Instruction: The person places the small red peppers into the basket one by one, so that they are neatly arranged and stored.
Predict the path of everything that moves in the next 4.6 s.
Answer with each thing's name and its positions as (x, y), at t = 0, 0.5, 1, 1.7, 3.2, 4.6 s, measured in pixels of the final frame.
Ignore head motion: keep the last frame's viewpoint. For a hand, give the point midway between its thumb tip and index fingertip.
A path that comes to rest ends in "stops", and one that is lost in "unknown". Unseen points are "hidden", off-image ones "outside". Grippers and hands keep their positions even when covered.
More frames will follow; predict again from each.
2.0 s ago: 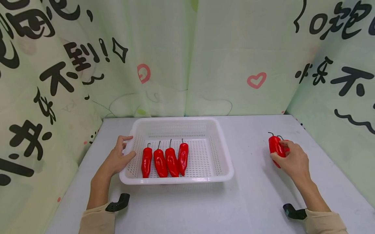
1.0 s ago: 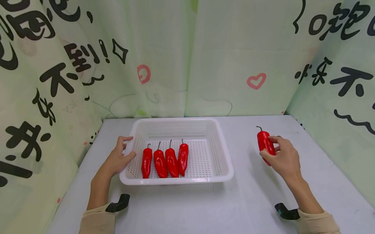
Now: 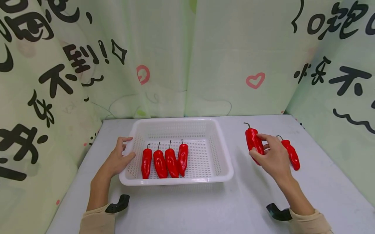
small red pepper: (254, 144) (247, 143) (241, 143) (230, 144) (199, 151) (194, 160)
right hand: (257, 143) (250, 142) (245, 141) (234, 142) (203, 148) (200, 148)

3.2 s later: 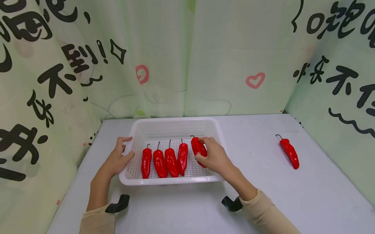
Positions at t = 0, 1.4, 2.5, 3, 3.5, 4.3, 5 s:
small red pepper: (199, 151) (194, 160) stops
right hand: (203, 148) (200, 148) (228, 142) (236, 145) (243, 148) (255, 149) (268, 148)

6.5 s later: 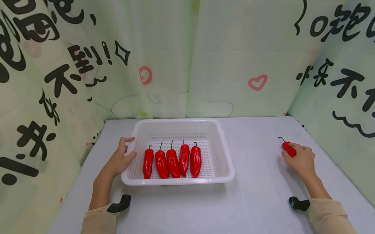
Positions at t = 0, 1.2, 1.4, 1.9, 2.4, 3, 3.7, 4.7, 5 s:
small red pepper: (292, 153) (293, 152) (294, 152) (292, 151) (287, 149) (277, 146) (267, 143) (255, 142) (251, 141)
right hand: (291, 149) (294, 150) (295, 150) (293, 149) (288, 147) (278, 143) (268, 142) (256, 141) (253, 141)

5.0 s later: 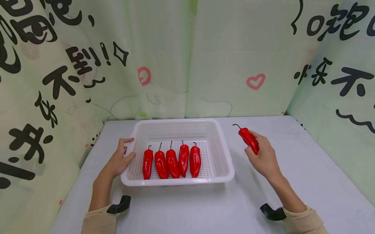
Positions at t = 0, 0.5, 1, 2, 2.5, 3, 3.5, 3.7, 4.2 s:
small red pepper: (250, 140) (244, 141) (237, 142) (225, 142) (205, 160) stops
right hand: (252, 140) (245, 141) (239, 141) (227, 142) (221, 144) (222, 144) (226, 146) (229, 148) (237, 153)

